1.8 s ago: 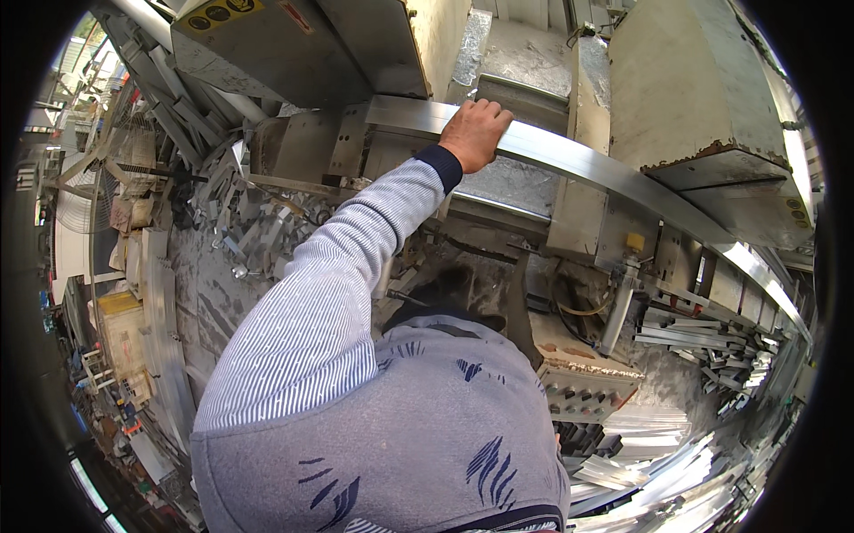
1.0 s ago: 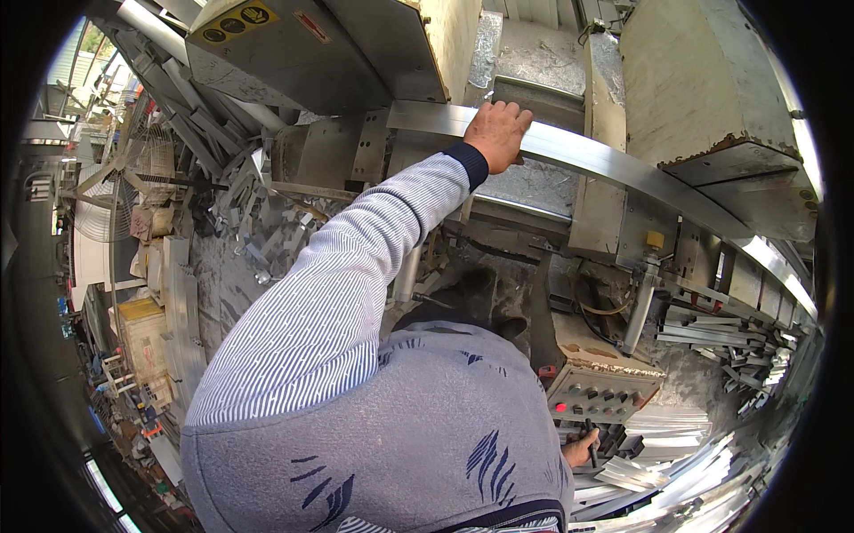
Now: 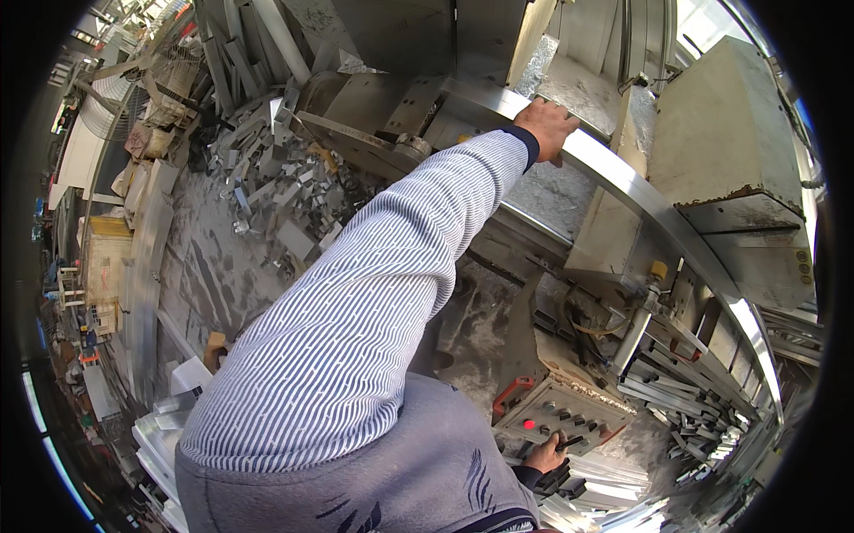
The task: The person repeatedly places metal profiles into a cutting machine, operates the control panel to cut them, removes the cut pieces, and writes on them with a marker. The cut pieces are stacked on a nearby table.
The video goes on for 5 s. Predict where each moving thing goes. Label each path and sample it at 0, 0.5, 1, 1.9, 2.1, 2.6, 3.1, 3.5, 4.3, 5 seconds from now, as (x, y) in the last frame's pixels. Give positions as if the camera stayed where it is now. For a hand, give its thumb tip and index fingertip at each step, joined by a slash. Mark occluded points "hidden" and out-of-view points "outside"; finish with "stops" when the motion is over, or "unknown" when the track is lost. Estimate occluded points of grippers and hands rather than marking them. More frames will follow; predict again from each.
black marker pen: (570, 442) (562, 431) (545, 432) (529, 418) (531, 418) (535, 416) (520, 458) (542, 456) (564, 421) (567, 420)
left hand: (560, 162)/(569, 126) (564, 163)/(571, 124) (555, 157)/(563, 118) (538, 138)/(552, 110) (535, 137)/(547, 111) (535, 135)/(546, 105) (543, 135)/(554, 93) (507, 248)/(519, 216) (373, 382)/(375, 363) (362, 347)/(359, 331)
right hand: (557, 434)/(561, 430) (553, 428)/(566, 430) (538, 428)/(545, 430) (529, 426)/(535, 426) (530, 427)/(535, 426) (529, 425)/(537, 425) (514, 455)/(521, 453) (537, 455)/(545, 451) (559, 431)/(583, 421) (560, 429)/(586, 421)

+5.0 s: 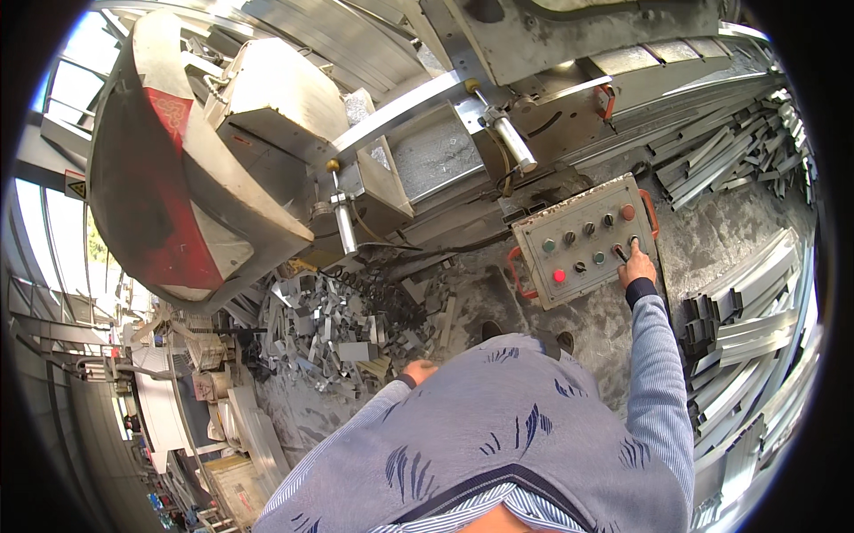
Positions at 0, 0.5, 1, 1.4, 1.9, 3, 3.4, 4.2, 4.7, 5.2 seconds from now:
left hand: (438, 368)/(431, 363) (469, 356)/(463, 349) (452, 383)/(456, 372) (465, 370)/(458, 363) (458, 378)/(453, 371) (461, 378)/(456, 371) (460, 375)/(454, 368) stops

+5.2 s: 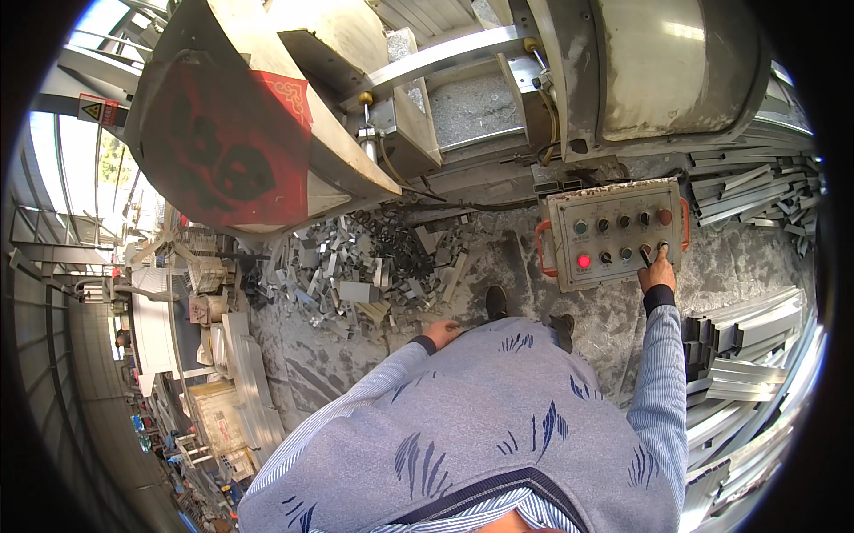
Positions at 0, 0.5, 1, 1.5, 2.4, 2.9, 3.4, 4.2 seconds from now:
silver rectangular aluminum profile: (440, 56) (440, 56) (440, 56) (440, 56) (440, 56) (440, 56) (489, 43) (524, 13)
black marker pen: (646, 256) (646, 256) (647, 259) (613, 298) (595, 267) (596, 280) (597, 326) (524, 393)
left hand: (461, 331)/(457, 323) (463, 334)/(457, 325) (458, 341)/(455, 332) (453, 346)/(454, 338) (468, 347)/(463, 341) (461, 216)/(455, 204) (457, 69)/(449, 37) (457, 58)/(447, 22)
right hand: (647, 271)/(667, 244) (647, 270)/(667, 243) (647, 272)/(659, 243) (603, 302)/(606, 301) (596, 247)/(594, 257) (600, 254)/(597, 265) (595, 308)/(591, 317) (527, 378)/(530, 371)

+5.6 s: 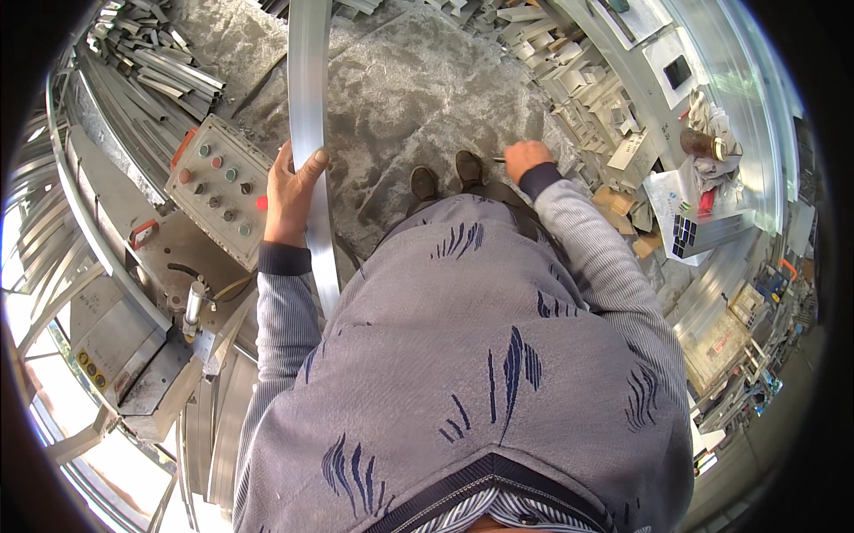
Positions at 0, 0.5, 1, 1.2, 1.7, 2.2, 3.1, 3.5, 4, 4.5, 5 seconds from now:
silver rectangular aluminum profile: (308, 140) (389, 128) (478, 128) (530, 137) (632, 207) (665, 142) (529, 117) (550, 153) (574, 185) (598, 182) (596, 178)
black marker pen: (503, 160) (444, 191) hidden hidden hidden (587, 184) (651, 242) (681, 253) (672, 237) (666, 219) (664, 218)
left hand: (328, 153)/(317, 143) (371, 193)/(370, 147) (420, 217)/(426, 170) (455, 230)/(457, 185) (568, 268)/(549, 216) (586, 206)/(553, 161) (517, 156)/(517, 139) (550, 193)/(562, 158) (599, 198)/(608, 171) (619, 167)/(622, 148) (617, 176)/(619, 146)
right hand: (488, 164)/(498, 168) (443, 161)/(441, 185) (439, 127)/(422, 130) (469, 138)/(454, 130) (562, 211)/(548, 205) (591, 196)/(588, 176) (646, 245)/(648, 221) (680, 246)/(676, 231) (664, 233)/(671, 210) (655, 214)/(661, 194) (659, 206)/(658, 194)

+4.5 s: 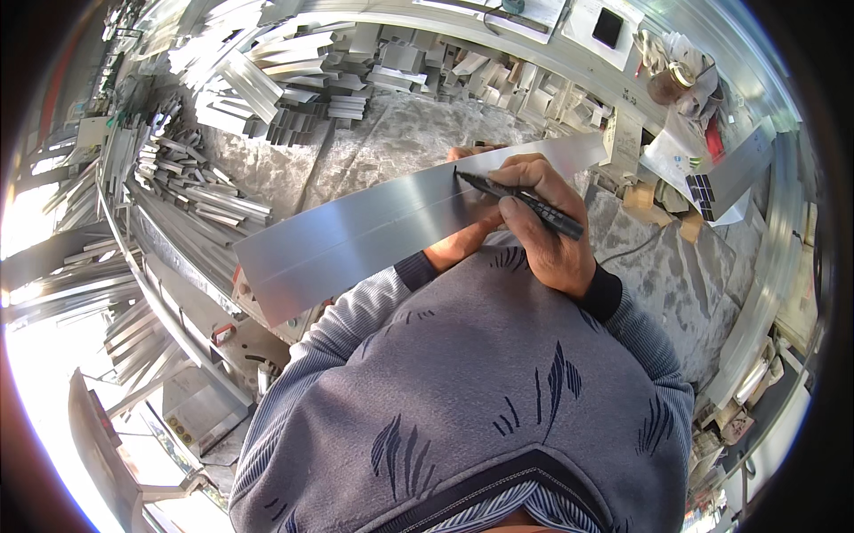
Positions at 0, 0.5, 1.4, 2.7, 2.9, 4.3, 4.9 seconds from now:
silver rectangular aluminum profile: (414, 216) (433, 205) (444, 223) (431, 220) (429, 221) (430, 212) (481, 168)
black marker pen: (523, 204) (539, 202) (551, 204) (542, 226) (535, 224) (557, 208) (617, 268)
left hand: (493, 179)/(499, 158) (501, 187)/(507, 156) (529, 224)/(521, 182) (511, 220)/(513, 208) (505, 215)/(508, 213) (520, 224)/(522, 209) (486, 199)/(493, 183)
right hand: (502, 207)/(500, 184) (520, 195)/(517, 183) (536, 196)/(529, 192) (527, 220)/(518, 209) (521, 224)/(513, 213) (542, 197)/(534, 193) (586, 279)/(607, 244)

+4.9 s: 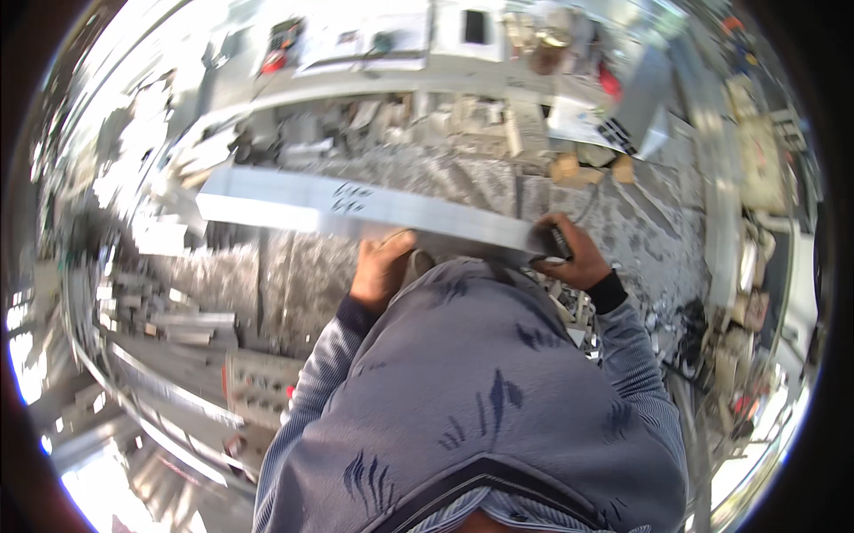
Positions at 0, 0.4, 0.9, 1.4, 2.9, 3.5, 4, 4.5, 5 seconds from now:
silver rectangular aluminum profile: (380, 216) (482, 166) (687, 135) (654, 99) (655, 101) (653, 97) (653, 97) hidden hidden
black marker pen: (559, 243) (569, 305) (669, 208) (649, 136) (650, 135) (481, 161) (335, 261) (286, 302) (230, 336)
small black marker cap: hidden hidden hidden hidden hidden hidden (310, 286) (287, 322) (242, 359)
left hand: (409, 237)/(413, 220) (461, 165)/(472, 155) (494, 159)/(473, 167) (473, 157)/(459, 173) (476, 165)/(464, 181) (377, 200)/(380, 207) (293, 285)/(306, 280) (273, 320)/(284, 316) (233, 353)/(242, 352)
right hand: (535, 266)/(541, 226) (543, 314)/(557, 287) (660, 191)/(659, 194) (641, 121)/(642, 133) (641, 128)/(651, 129) (467, 163)/(467, 148) (330, 269)/(322, 265) (281, 309)/(282, 308) (226, 335)/(232, 336)

